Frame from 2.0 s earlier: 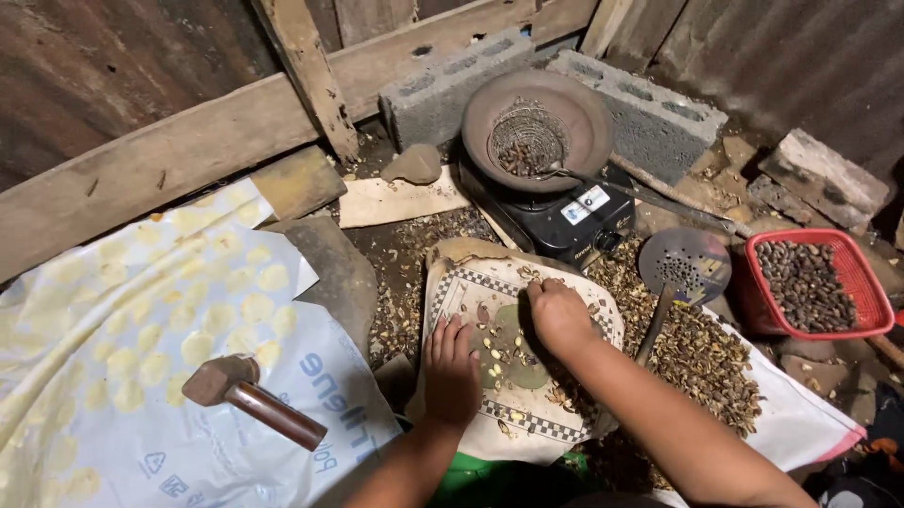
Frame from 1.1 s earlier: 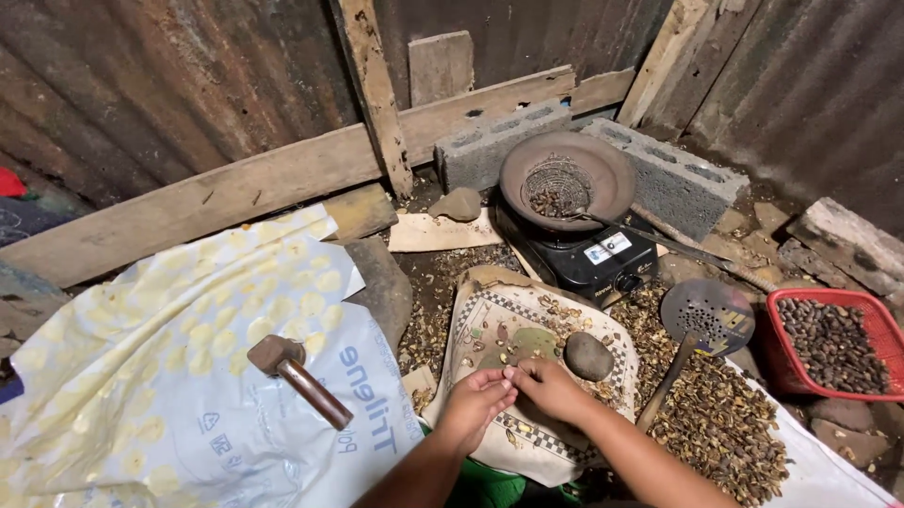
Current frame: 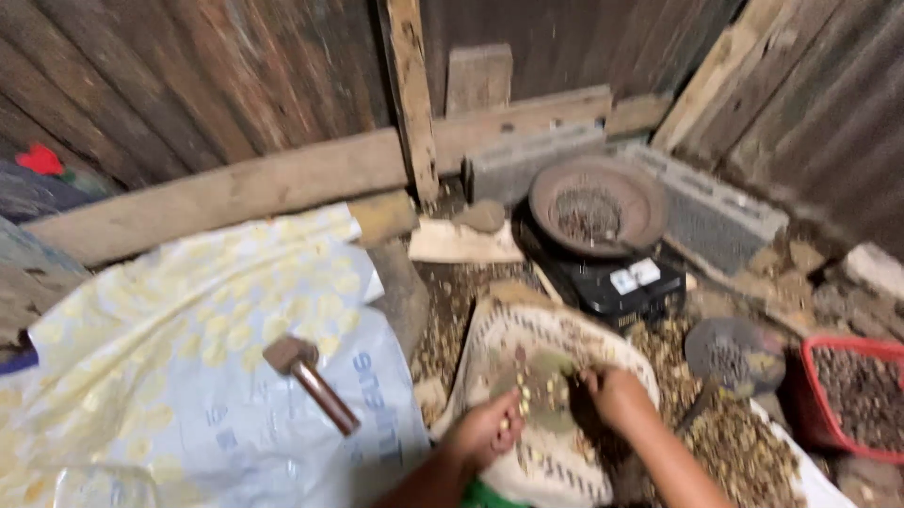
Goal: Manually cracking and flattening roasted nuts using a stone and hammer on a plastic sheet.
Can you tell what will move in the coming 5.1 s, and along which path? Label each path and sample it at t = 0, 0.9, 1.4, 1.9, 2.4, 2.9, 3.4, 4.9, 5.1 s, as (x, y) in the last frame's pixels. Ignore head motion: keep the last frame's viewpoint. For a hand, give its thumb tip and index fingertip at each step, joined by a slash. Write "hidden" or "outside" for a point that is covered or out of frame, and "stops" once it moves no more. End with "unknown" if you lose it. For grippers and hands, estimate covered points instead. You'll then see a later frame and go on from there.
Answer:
handful of pale nut kernels: (511, 415) (508, 427) (498, 400) hidden hidden hidden hidden hidden hidden
left hand: (511, 391)/(511, 413) (504, 406)/(516, 416) (497, 384)/(502, 384) (528, 396)/(529, 389) (525, 403)/(529, 401) (509, 397)/(518, 411) (522, 396)/(529, 394) (542, 445)/(549, 446) (545, 453)/(543, 442)
right hand: (584, 373)/(589, 370) (530, 365)/(528, 362) (545, 357)/(550, 349) (522, 382)/(531, 381) (531, 382)/(525, 399) (520, 391)/(514, 393) (533, 390)/(537, 394) (553, 382)/(546, 374) (531, 388)/(530, 387)

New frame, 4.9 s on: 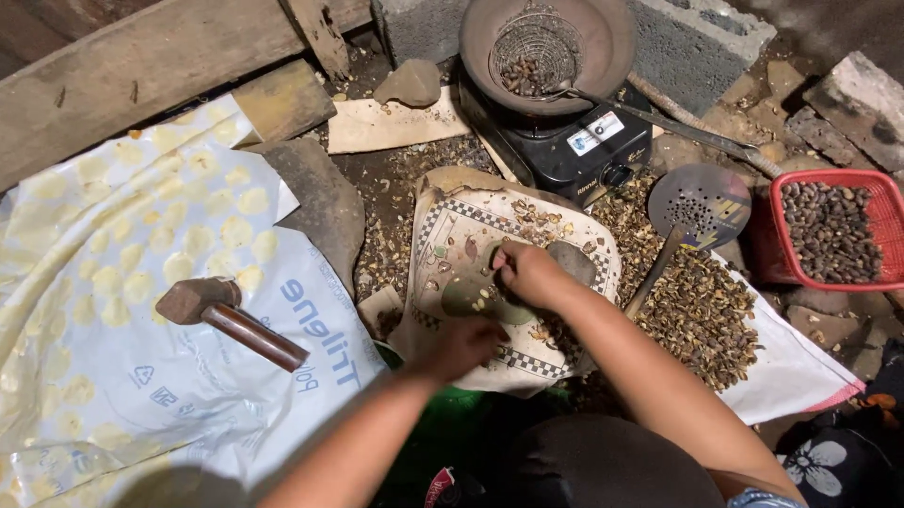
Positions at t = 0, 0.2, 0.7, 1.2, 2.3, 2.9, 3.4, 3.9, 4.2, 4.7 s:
metal hammer with brown handle: (226, 319) (226, 319) (226, 319) (226, 319) (226, 319) (227, 292) (182, 254) (42, 300) (119, 334) (100, 332)
left hand: (497, 340)/(505, 339) (503, 344)/(501, 333) (449, 299)/(463, 297) (432, 287)/(450, 289) (370, 203)/(386, 210) (82, 322)/(79, 315) (107, 344)/(100, 340) (127, 338)/(116, 335) (90, 357)/(87, 348) (110, 352)/(103, 349)
right hand: (505, 273)/(497, 266) (482, 283)/(481, 283) (488, 302)/(494, 284) (505, 283)/(499, 279) (368, 232)/(361, 210) (242, 305)/(259, 283) (203, 269)/(231, 247) (88, 311)/(120, 300) (148, 344)/(164, 318) (131, 337)/(149, 310)

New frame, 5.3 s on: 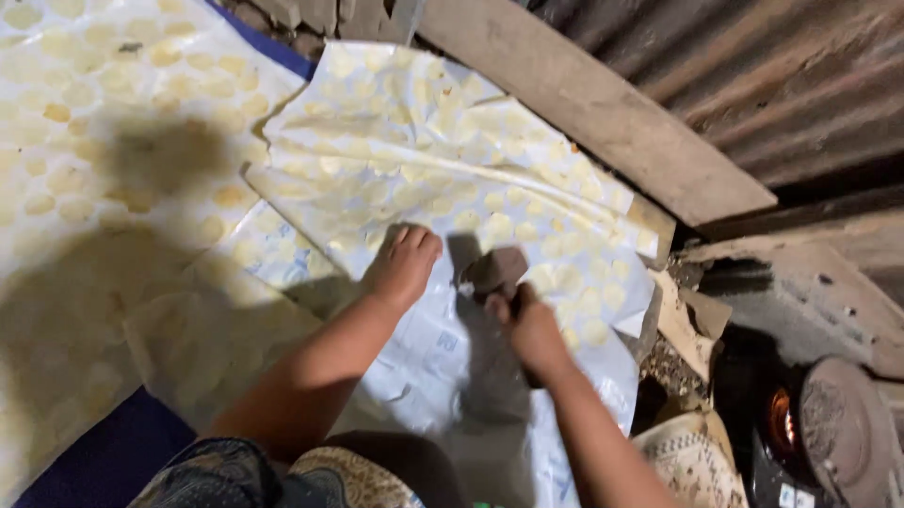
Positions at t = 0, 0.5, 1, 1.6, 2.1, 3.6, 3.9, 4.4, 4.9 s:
metal hammer with brown handle: (501, 285) (500, 266) (540, 229) (465, 257) (455, 262) (456, 268) (460, 252) (499, 282) (462, 289)
left hand: (432, 261)/(434, 257) (422, 264)/(425, 254) (445, 262)/(432, 255) (412, 264)/(420, 256) (403, 257)/(404, 235) (396, 281)/(394, 257) (396, 277)/(397, 265) (424, 289)/(426, 286) (369, 284)/(378, 269)
right hand: (496, 299)/(516, 301) (492, 281)/(517, 287) (519, 250)/(533, 241) (465, 271)/(489, 265) (452, 282)/(479, 272) (454, 287)/(481, 277) (455, 273)/(482, 266) (489, 306)/(493, 293) (454, 316)/(478, 309)

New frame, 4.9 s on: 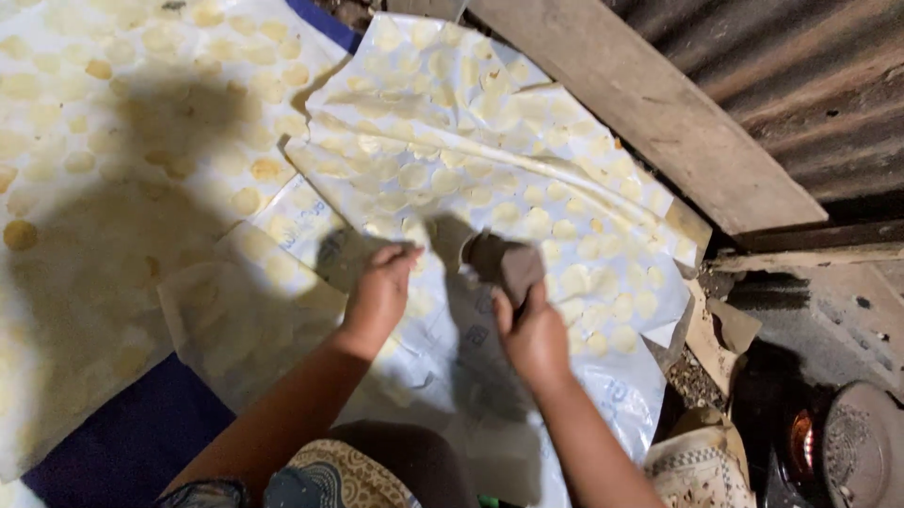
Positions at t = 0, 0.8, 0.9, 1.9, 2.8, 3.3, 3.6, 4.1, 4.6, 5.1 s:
metal hammer with brown handle: (510, 277) (489, 268) (498, 271) (547, 409) (589, 358) (581, 355) (591, 356) stops
white Trilene plastic sheet with flattened chips: (477, 237) (477, 237) (477, 237) (509, 241) (528, 244) (493, 259) (481, 259) (491, 244) (494, 248) (500, 252)
left hand: (408, 261)/(419, 247) (382, 249)/(388, 232) (370, 241)/(376, 224) (480, 159)/(489, 169) (534, 321)/(554, 279) (394, 156)/(367, 167) (358, 151)/(336, 163) (337, 142)/(321, 128) (329, 132)/(326, 134) (337, 140)/(327, 140)
right hand: (491, 302)/(515, 297) (484, 288)/(507, 289) (492, 292)/(517, 292) (544, 428)/(567, 411) (582, 372)/(604, 369) (569, 363)/(589, 362) (609, 378)/(605, 366) (697, 261)/(684, 267) (701, 264)/(690, 267) (707, 272)/(697, 275)

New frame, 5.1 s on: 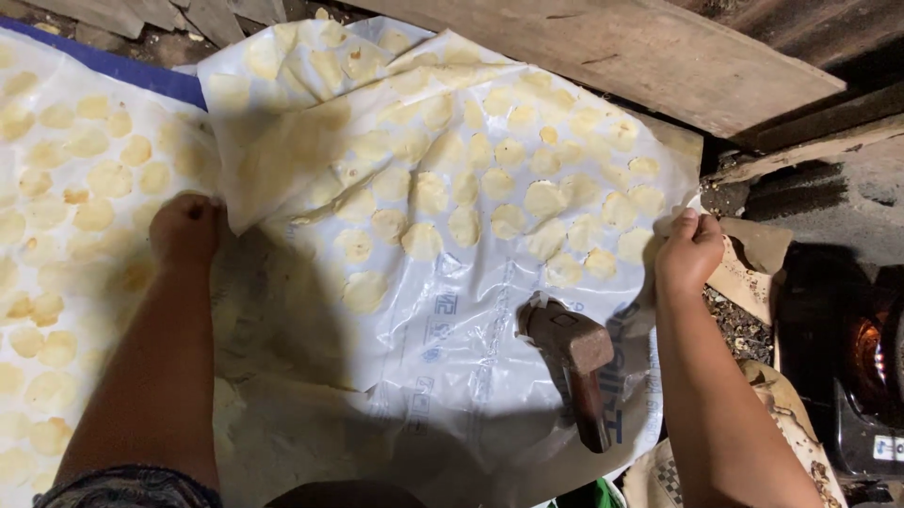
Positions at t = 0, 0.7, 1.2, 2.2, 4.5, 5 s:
metal hammer with brown handle: (575, 358) (575, 358) (557, 384) (542, 326) stops
white Trilene plastic sheet with flattened chips: (445, 261) (420, 253) (420, 253) (403, 256) (750, 457) (750, 457)
left hand: (218, 203)/(210, 205) (212, 248)/(172, 220) (429, 436)/(450, 410) (504, 363)/(492, 268) (651, 465)/(677, 460) (711, 419)/(723, 436)
right hand: (694, 210)/(683, 216) (693, 291)/(686, 287) (542, 403)/(574, 395) (652, 328)/(631, 310) (876, 342)/(876, 337) (842, 495)/(842, 477)

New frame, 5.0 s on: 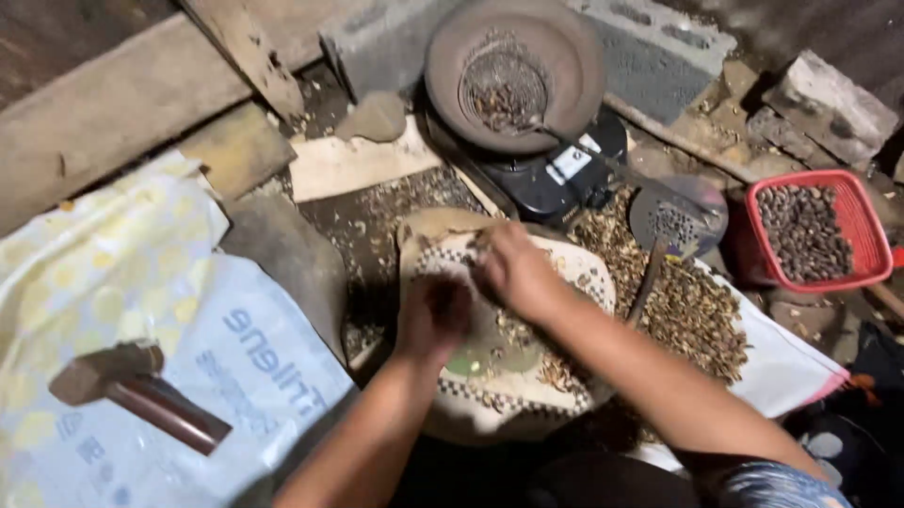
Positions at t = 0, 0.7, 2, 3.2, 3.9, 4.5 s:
round grey stone: hidden (571, 297) (530, 322) (513, 317) (490, 293) (511, 311)
left hand: (427, 277)/(444, 280) (486, 326)/(488, 313) (473, 324)/(471, 312) (482, 321)/(474, 303) (465, 328)/(469, 311) (487, 326)/(479, 316)
right hand: (484, 260)/(475, 247) (581, 288)/(578, 274) (525, 340)/(534, 304) (513, 332)/(523, 301) (491, 311)/(482, 277) (514, 336)/(513, 302)

